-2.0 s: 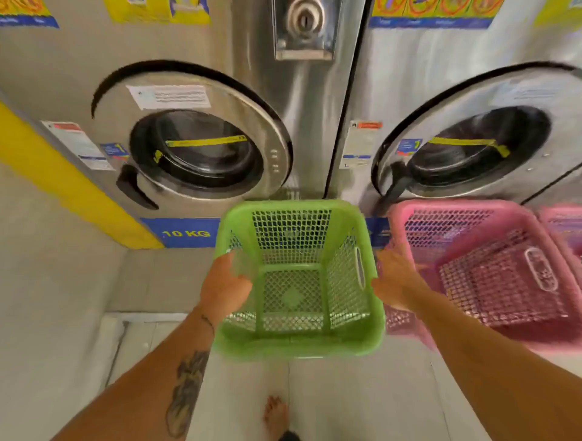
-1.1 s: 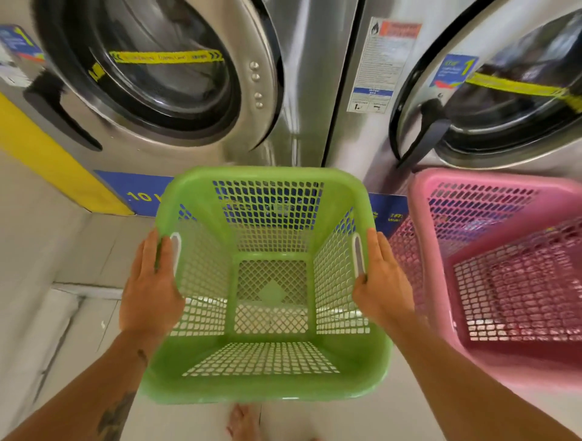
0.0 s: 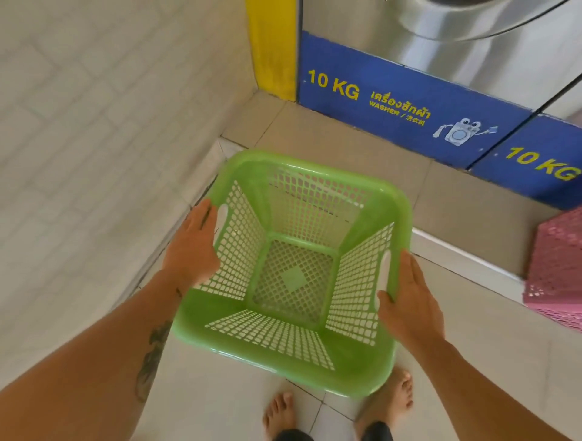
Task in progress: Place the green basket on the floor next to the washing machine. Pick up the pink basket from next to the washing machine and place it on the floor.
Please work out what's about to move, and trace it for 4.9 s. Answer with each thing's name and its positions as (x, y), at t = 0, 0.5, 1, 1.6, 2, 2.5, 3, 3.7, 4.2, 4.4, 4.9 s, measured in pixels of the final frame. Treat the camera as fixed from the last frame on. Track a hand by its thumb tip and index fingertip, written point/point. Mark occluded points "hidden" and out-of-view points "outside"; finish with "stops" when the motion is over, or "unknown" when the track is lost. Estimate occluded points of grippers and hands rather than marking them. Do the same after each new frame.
green laundry basket: (293, 273) (323, 283) stops
pink laundry basket: (557, 268) (557, 268) (557, 268) outside (579, 264) (574, 272) (547, 337) (515, 355) (560, 363) stops
left hand: (205, 252)/(212, 205) (343, 213)/(349, 182) outside outside outside outside outside (481, 344)/(490, 295) outside outside unknown
right hand: (383, 294)/(404, 251) (551, 323)/(559, 274) outside outside outside outside outside outside outside outside unknown

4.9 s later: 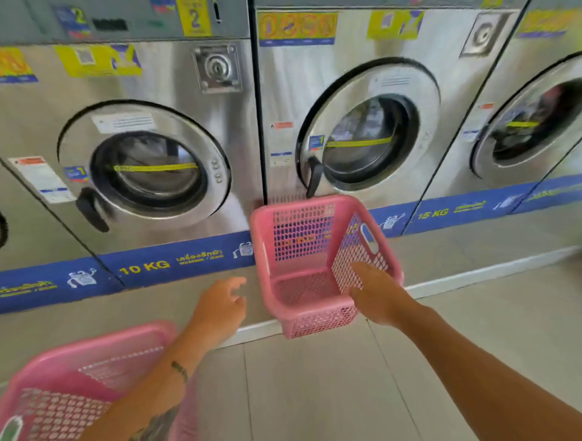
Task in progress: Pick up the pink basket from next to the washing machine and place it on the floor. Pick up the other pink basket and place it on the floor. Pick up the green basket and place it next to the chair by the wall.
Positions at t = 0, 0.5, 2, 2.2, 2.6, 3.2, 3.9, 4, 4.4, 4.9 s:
pink laundry basket: (320, 266) (323, 264) (310, 353) (301, 363) (301, 363) (225, 337) stops
left hand: (243, 297)/(250, 279) (284, 248)/(275, 244) (248, 366)/(237, 325) (242, 390)/(228, 347) (237, 388)/(233, 354) (69, 419)/(102, 393) unknown
right hand: (354, 284)/(352, 264) (381, 242)/(377, 219) (367, 331)/(359, 294) (362, 351)/(351, 313) (359, 353)/(345, 316) (282, 340)/(271, 298) outside outside outside outside

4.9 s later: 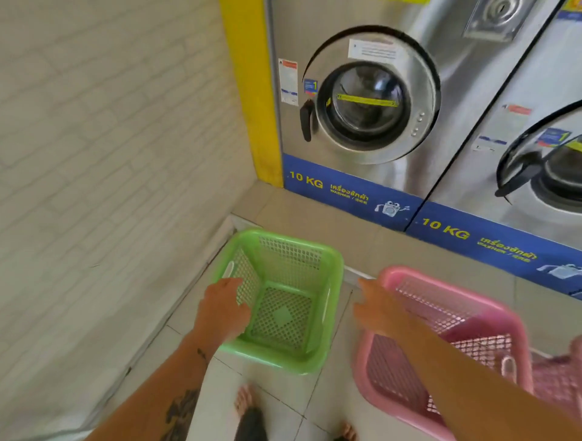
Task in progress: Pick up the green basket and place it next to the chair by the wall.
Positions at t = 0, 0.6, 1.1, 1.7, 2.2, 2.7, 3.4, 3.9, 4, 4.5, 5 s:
green laundry basket: (280, 300) (272, 297) (273, 293) (232, 310) outside hidden hidden hidden hidden hidden hidden
left hand: (243, 302)/(240, 276) (220, 290)/(229, 260) (222, 277)/(230, 248) (131, 314)/(128, 263) outside unknown
right hand: (361, 306)/(358, 295) (318, 301)/(334, 280) (332, 300)/(337, 267) (315, 268)/(310, 223) (225, 387)/(161, 324) unknown

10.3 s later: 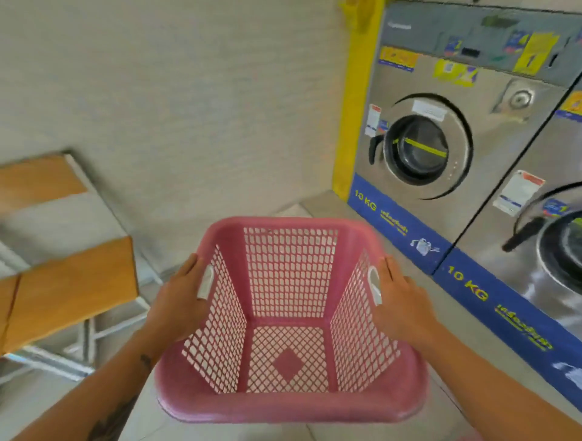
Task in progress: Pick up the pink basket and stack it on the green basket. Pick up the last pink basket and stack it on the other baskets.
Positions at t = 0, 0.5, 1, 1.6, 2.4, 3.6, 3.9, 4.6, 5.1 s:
pink laundry basket: (291, 323) (9, 430) outside outside outside outside stops
left hand: (197, 308)/(198, 258) outside outside unknown
right hand: (373, 305)/(377, 260) (34, 371)/(28, 317) outside outside outside outside outside outside outside

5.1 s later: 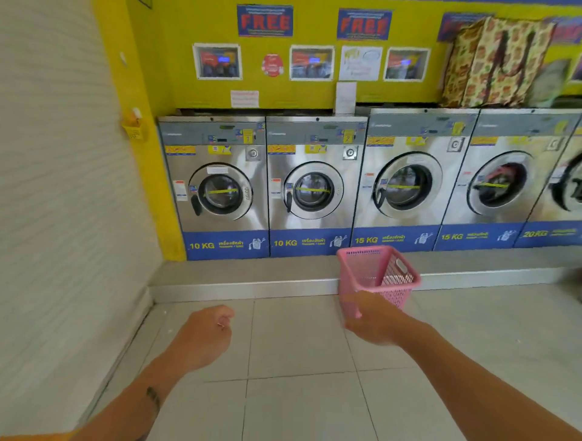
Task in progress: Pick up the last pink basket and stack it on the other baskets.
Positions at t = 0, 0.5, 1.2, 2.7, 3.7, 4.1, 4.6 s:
pink laundry basket: (377, 282) (377, 282) (377, 282) (375, 257) (355, 279) (360, 408) outside
left hand: (226, 322)/(235, 315) (338, 237)/(342, 238) (368, 220)/(371, 221) (347, 241)/(343, 231) (375, 294)/(339, 278) outside unknown
right hand: (344, 322)/(342, 300) (430, 242)/(420, 240) (428, 214)/(426, 208) (401, 236)/(394, 224) (356, 228)/(339, 220) (343, 306)/(320, 298) outside

